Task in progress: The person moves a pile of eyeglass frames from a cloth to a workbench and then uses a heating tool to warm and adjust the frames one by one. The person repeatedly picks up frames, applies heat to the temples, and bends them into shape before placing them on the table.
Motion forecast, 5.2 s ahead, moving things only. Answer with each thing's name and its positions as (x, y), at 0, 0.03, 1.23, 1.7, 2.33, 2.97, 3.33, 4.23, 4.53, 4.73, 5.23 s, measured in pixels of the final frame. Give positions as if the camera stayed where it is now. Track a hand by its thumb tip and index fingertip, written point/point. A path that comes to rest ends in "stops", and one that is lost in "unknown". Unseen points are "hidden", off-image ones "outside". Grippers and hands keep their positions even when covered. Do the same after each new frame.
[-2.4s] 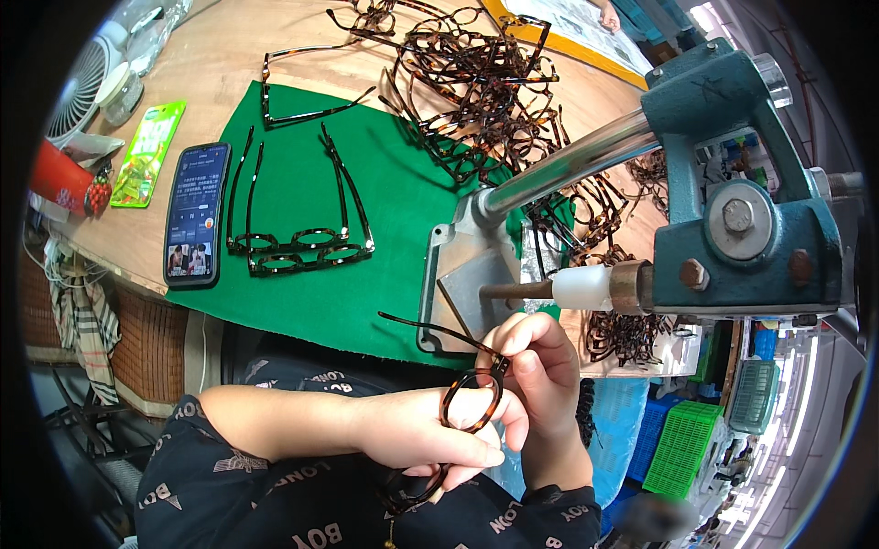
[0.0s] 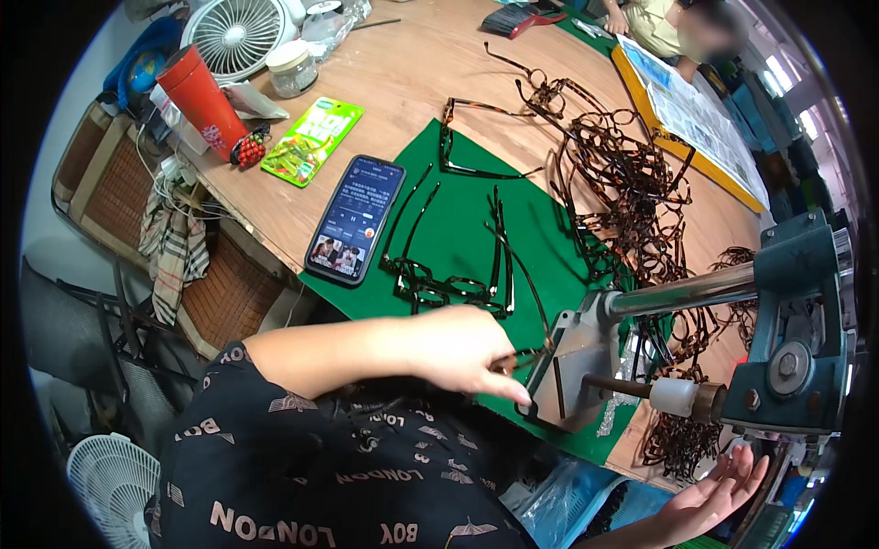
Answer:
round tortoiseshell eyeglass frame: (505, 361) (497, 349) (479, 310) stops
round tortoiseshell eyeglass frame: (446, 135) (446, 135) (583, 202) (615, 265) (624, 312) (620, 377) (621, 378) (615, 374) (614, 374) (615, 374) (622, 374)
left hand: (521, 406)/(480, 373) (514, 394)/(475, 359) (568, 278)/(566, 178) (609, 393)/(583, 225) (586, 432)/(620, 288) (570, 456)/(626, 370) (572, 457)/(625, 370) (568, 450)/(619, 365) (568, 451)/(621, 364) (567, 451)/(620, 365) (580, 457)/(630, 366)
right hand: (735, 482)/(762, 457) (729, 479)/(758, 457) (591, 445)/(597, 445) (589, 444)/(596, 443) (601, 445)/(603, 447) (583, 449)/(593, 448) stops

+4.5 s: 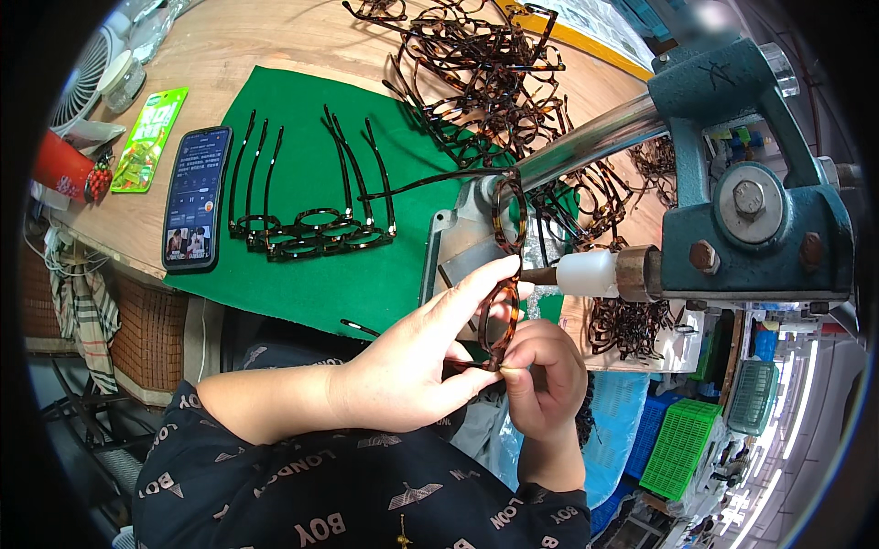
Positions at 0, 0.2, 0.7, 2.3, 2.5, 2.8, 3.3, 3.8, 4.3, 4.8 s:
round tortoiseshell eyeglass frame: (511, 269) (511, 269) (520, 267) (585, 184) (549, 174) (471, 226) (393, 405) (397, 432) (424, 424) (444, 427)
left hand: (482, 376)/(508, 256) (482, 377)/(507, 257) (497, 380)/(520, 255) (591, 320)/(589, 174) (551, 334)/(549, 169) (449, 341)/(459, 215) (385, 464)/(424, 457) (448, 471)/(463, 457) (464, 437)/(482, 421) (487, 442)/(482, 439)

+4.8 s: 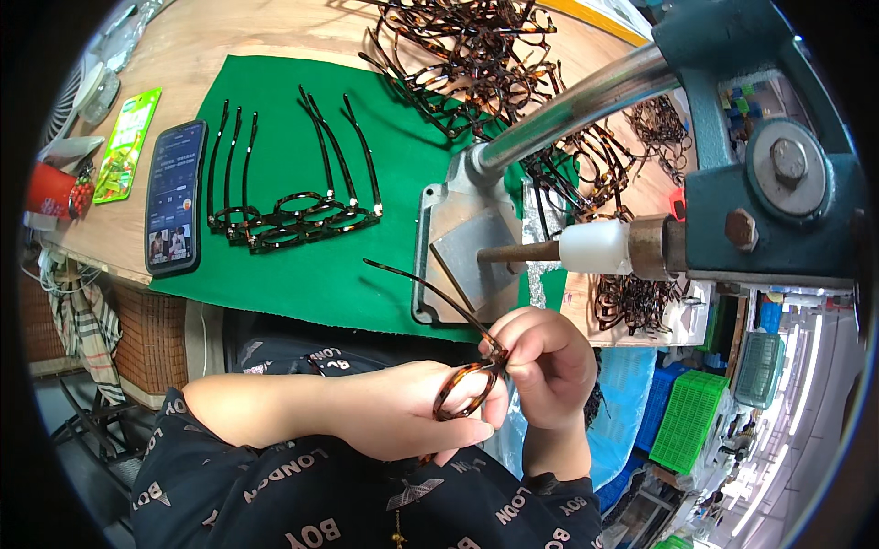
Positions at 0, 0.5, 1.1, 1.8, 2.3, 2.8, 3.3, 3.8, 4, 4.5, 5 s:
round tortoiseshell eyeglass frame: (446, 416) (447, 413) (481, 394) (592, 333) (603, 348) (582, 314) (341, 235) (313, 204) stops
round tortoiseshell eyeglass frame: outside outside outside outside outside outside outside outside outside (321, 62) (321, 62)
left hand: (490, 435)/(485, 431) (492, 431)/(481, 433) (542, 407)/(539, 408) (649, 312)/(622, 364) (650, 308)/(642, 352) (618, 327)/(581, 368) (379, 251)/(328, 246) outside (353, 2)/outside outside unknown
right hand: (503, 361)/(513, 357) (497, 351)/(508, 348) (553, 339)/(562, 321) (636, 354)/(636, 348) unknown

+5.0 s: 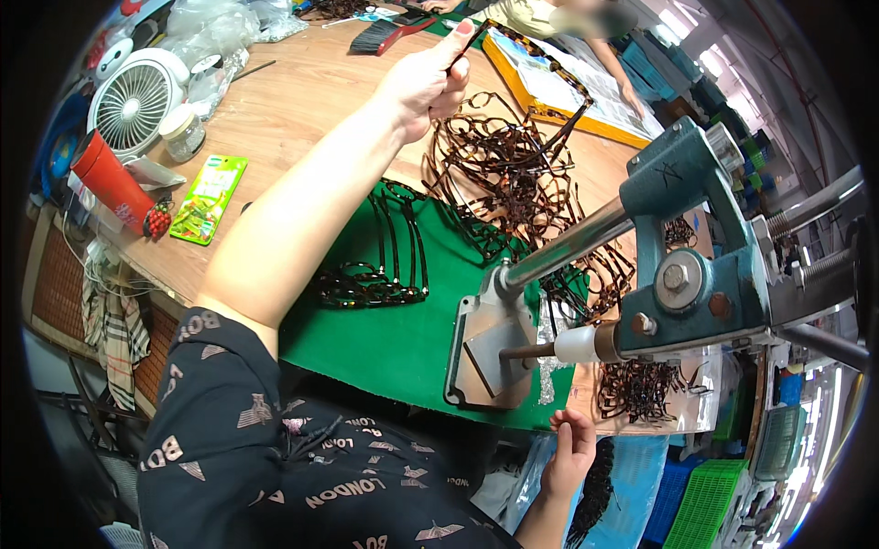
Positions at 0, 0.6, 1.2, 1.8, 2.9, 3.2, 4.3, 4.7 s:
round tortoiseshell eyeglass frame: (538, 58) (507, 233) (493, 377) (469, 290) (524, 337) (523, 336) (569, 306) (596, 290)
left hand: (466, 23)/(461, 71) (433, 296)/(428, 156) (336, 288)/(354, 300) (405, 326)/(425, 235) (486, 426)/(523, 333) (491, 424)/(526, 334) (557, 409)/(564, 308) (592, 388)/(588, 286)
right hand: (564, 425)/(569, 412) (543, 418)/(550, 414) (538, 408)/(543, 407) (560, 408)/(562, 410) (507, 420)/(520, 417) (506, 417)/(519, 413) (575, 404)/(582, 392) (794, 440)/(811, 390)

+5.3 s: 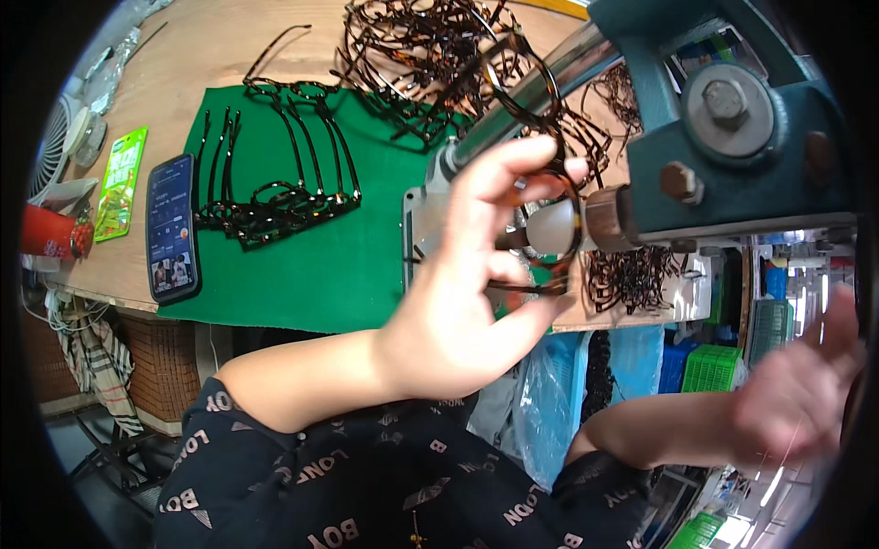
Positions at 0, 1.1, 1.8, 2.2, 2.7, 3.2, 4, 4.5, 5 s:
round tortoiseshell eyeglass frame: (558, 144) (410, 394) (441, 400) (441, 399) (442, 407) (447, 409) (572, 313) (589, 324) (547, 294)
left hand: (548, 304)/(543, 137) (456, 412)/(480, 393) (482, 404)/(488, 406) (481, 405)/(482, 407) (486, 413)/(495, 413) (501, 413)/(509, 417) (620, 289)/(607, 344) (636, 283)/(635, 336) (591, 293)/(568, 346)
right hand: (851, 352)/(841, 344) (532, 312)/(532, 309) (490, 337)/(498, 333) (485, 335)/(492, 331) (491, 332)/(497, 328) (511, 330)/(517, 318) (656, 327)/(658, 321) unknown

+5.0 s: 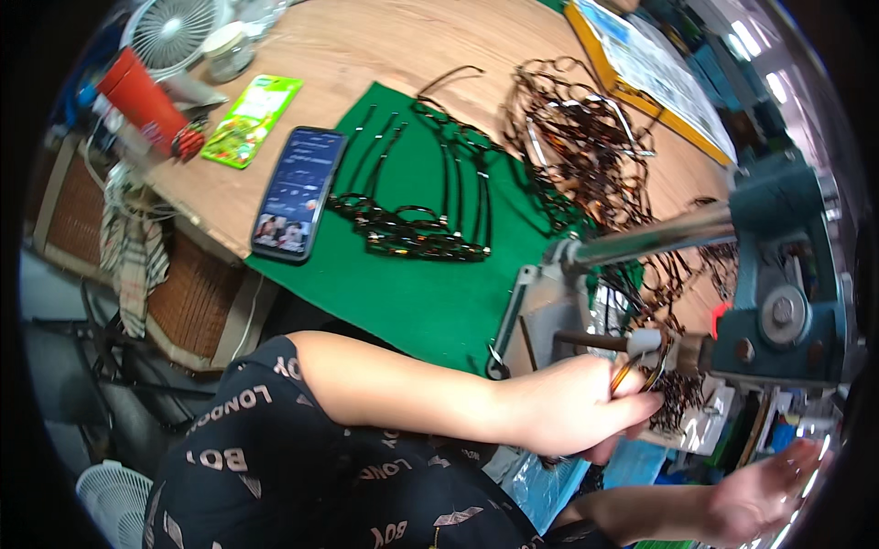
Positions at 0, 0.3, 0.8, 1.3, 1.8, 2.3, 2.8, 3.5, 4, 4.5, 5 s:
round tortoiseshell eyeglass frame: (625, 391) (489, 329) (441, 267) hidden hidden hidden hidden hidden hidden hidden hidden
round tortoiseshell eyeglass frame: (452, 125) (452, 125) (452, 125) (448, 128) (444, 94) (429, 101) (532, 269) (553, 270) (558, 278) (562, 284) (571, 311)
stack of dark eyeglass frames: (409, 233) (409, 233) (418, 245) (421, 392) (726, 421) (718, 406) hidden hidden hidden hidden hidden
left hand: (657, 399)/(622, 434) (534, 337)/(488, 352) (436, 275)/(437, 219) (444, 158)/(482, 111) (438, 95)/(506, 92) (411, 99)/(413, 123) (521, 339)/(543, 284) (520, 371)/(552, 260) (526, 372)/(554, 267) (526, 382)/(559, 276) (532, 411)/(569, 298)

